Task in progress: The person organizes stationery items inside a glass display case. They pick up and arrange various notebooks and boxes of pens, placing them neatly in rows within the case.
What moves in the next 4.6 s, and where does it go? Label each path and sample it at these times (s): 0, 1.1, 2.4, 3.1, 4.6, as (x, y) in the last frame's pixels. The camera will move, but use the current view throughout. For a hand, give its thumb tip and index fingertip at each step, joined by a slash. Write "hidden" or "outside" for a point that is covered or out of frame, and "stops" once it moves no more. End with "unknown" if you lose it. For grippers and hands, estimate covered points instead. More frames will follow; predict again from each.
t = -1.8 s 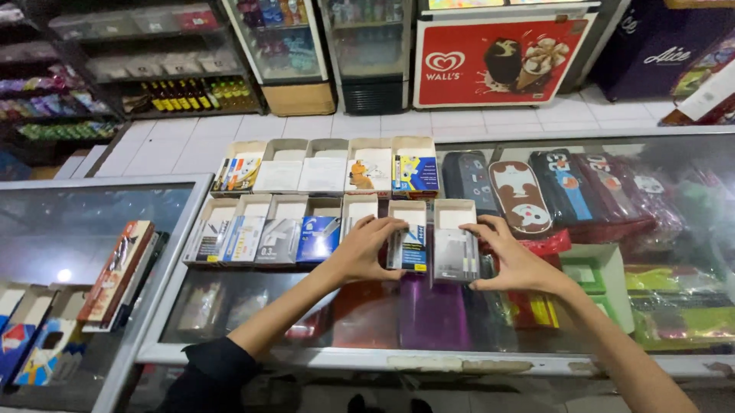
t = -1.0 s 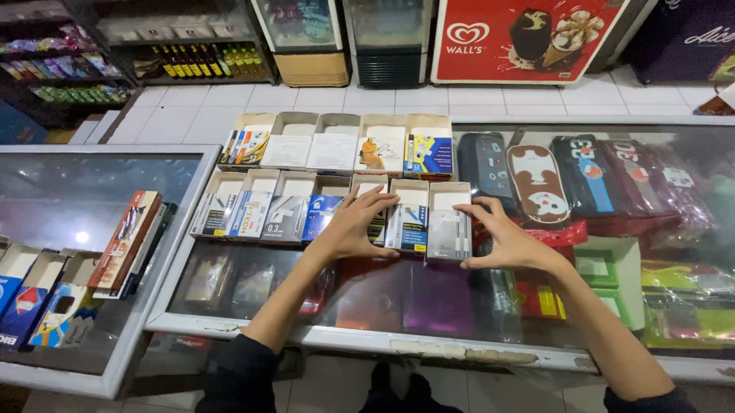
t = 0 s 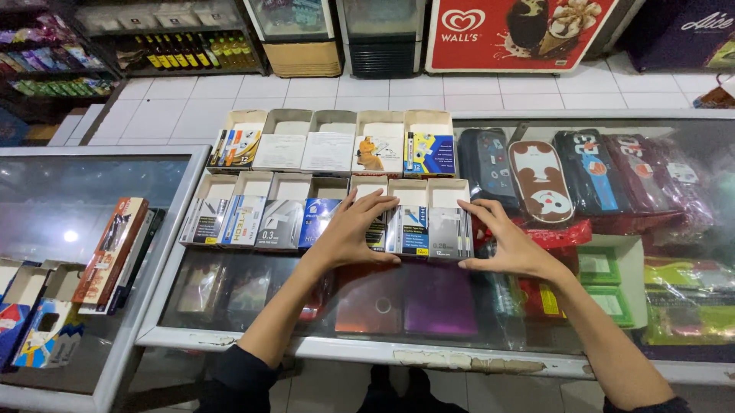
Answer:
left hand: (396, 266)/(399, 203) (324, 325)/(304, 278) outside outside outside
right hand: (461, 269)/(459, 202) (461, 257)/(481, 193) outside outside outside

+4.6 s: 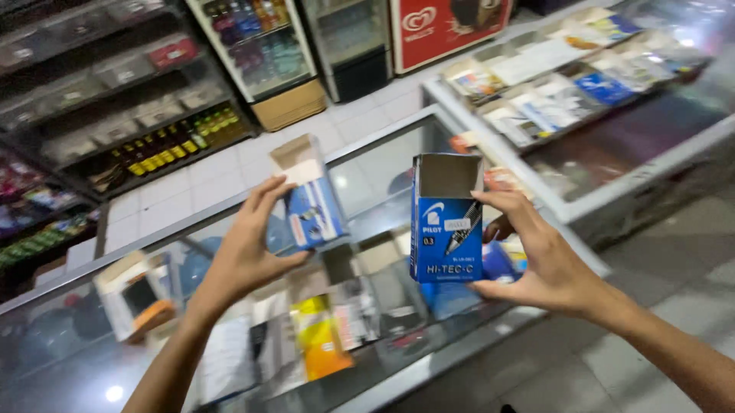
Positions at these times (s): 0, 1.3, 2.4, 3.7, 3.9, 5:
blue Pilot Hi-Tec-C box: (447, 220) outside (720, 26) outside stops
light blue and white pen box: (308, 195) outside (709, 31) outside stops
left hand: (305, 259)/(294, 187) (715, 93)/(714, 46) (717, 66)/(680, 33) outside outside outside/(588, 403)
right hand: (476, 286)/(475, 194) outside (734, 53)/(702, 21) outside outside/(720, 38) (530, 280)/(493, 223)

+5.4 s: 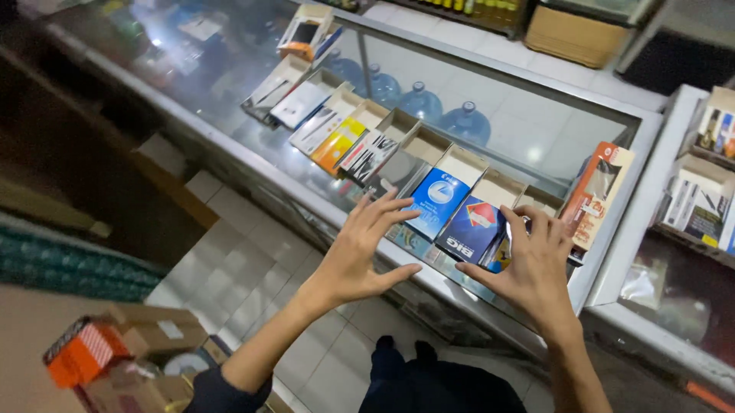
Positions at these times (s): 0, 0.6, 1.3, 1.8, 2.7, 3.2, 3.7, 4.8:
dark blue BIG box with red diamond: (478, 221) (587, 214) (605, 225) (604, 210) outside outside hidden outside
cream pen box with colored dots: hidden (467, 219) (485, 218) (496, 206) outside outside outside outside
left hand: (425, 272)/(421, 213) (437, 261)/(460, 192) (455, 253)/(480, 192) (472, 259)/(484, 173) outside outside outside outside
right hand: (463, 265)/(504, 209) (538, 264)/(628, 220) (559, 284)/(647, 227) (572, 279)/(637, 206) outside outside unknown

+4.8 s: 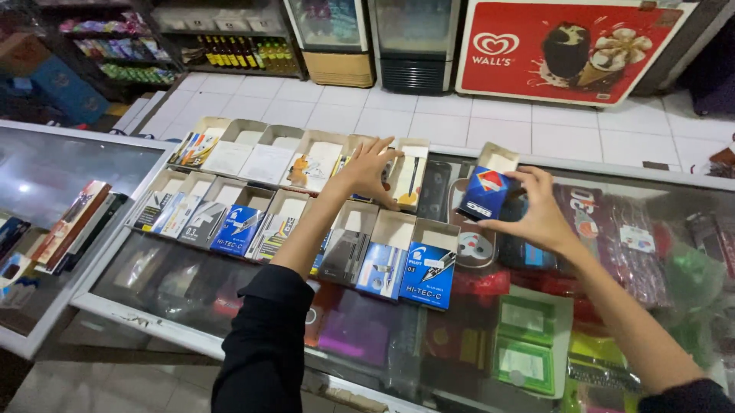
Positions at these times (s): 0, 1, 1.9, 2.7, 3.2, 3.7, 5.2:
dark blue BIG box with red diamond: (487, 185) (443, 184) stops
left hand: (396, 214)/(402, 156) (397, 201)/(401, 159) stops
right hand: (482, 227)/(505, 176) (448, 219)/(457, 169) (444, 216)/(454, 167) (443, 210)/(452, 168) stops

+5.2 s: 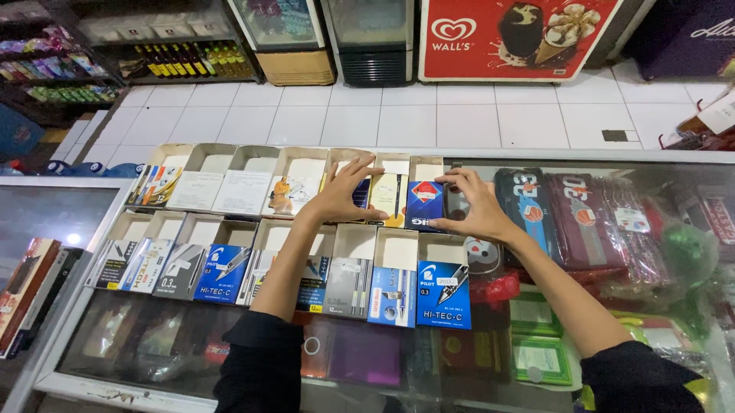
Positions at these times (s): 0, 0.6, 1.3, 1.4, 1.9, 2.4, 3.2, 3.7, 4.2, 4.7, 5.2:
dark blue BIG box with red diamond: (425, 194) (425, 193) (424, 200) (423, 201) (412, 212) stops
cream pen box with colored dots: (388, 192) (389, 192) (388, 195) (388, 196) (376, 209) stops
left hand: (387, 219)/(384, 171) (388, 219)/(385, 171) (387, 223)/(385, 175) (387, 224)/(385, 176) (380, 209)/(373, 161) (357, 202)/(349, 162) (331, 197)/(339, 177) outside outside outside outside
right hand: (430, 225)/(436, 179) (431, 224)/(436, 177) (439, 209)/(448, 173) (438, 210)/(448, 174) (439, 206)/(448, 176) (437, 204)/(445, 189) (480, 213)/(485, 203) (526, 358)/(546, 327) outside/(426, 390) outside outside

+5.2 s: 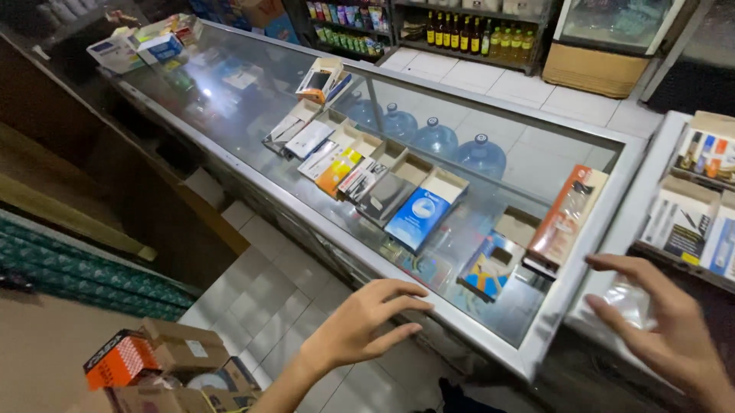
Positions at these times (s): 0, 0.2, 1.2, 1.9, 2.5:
blue Pilot BPT-P box: (425, 210) (425, 210) (414, 213) (501, 290) outside
black and white pen box: hidden hidden (400, 213) (423, 214) (546, 288)
left hand: (417, 329)/(428, 308) (375, 280)/(385, 257) (313, 213)/(328, 195) (399, 248)/(428, 192) (481, 348)/(552, 256)
right hand: (589, 312)/(594, 261) (472, 293)/(491, 222) (398, 268)/(450, 207) (450, 352)/(547, 305) outside

